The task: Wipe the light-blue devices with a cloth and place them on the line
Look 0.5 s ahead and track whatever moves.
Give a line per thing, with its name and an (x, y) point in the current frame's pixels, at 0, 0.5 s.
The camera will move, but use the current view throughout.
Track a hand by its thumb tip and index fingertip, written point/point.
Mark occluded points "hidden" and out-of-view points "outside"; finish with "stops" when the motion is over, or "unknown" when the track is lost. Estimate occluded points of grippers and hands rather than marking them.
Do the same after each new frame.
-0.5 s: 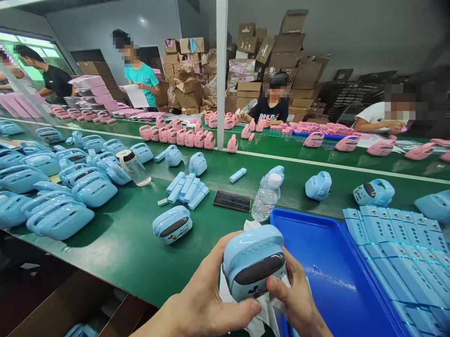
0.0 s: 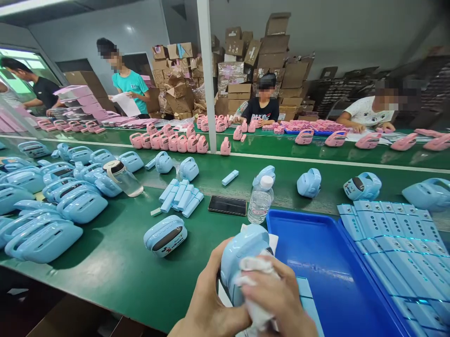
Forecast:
white cloth: (257, 286) (243, 271)
right hand: (268, 283)/(267, 263) (246, 284)/(237, 266)

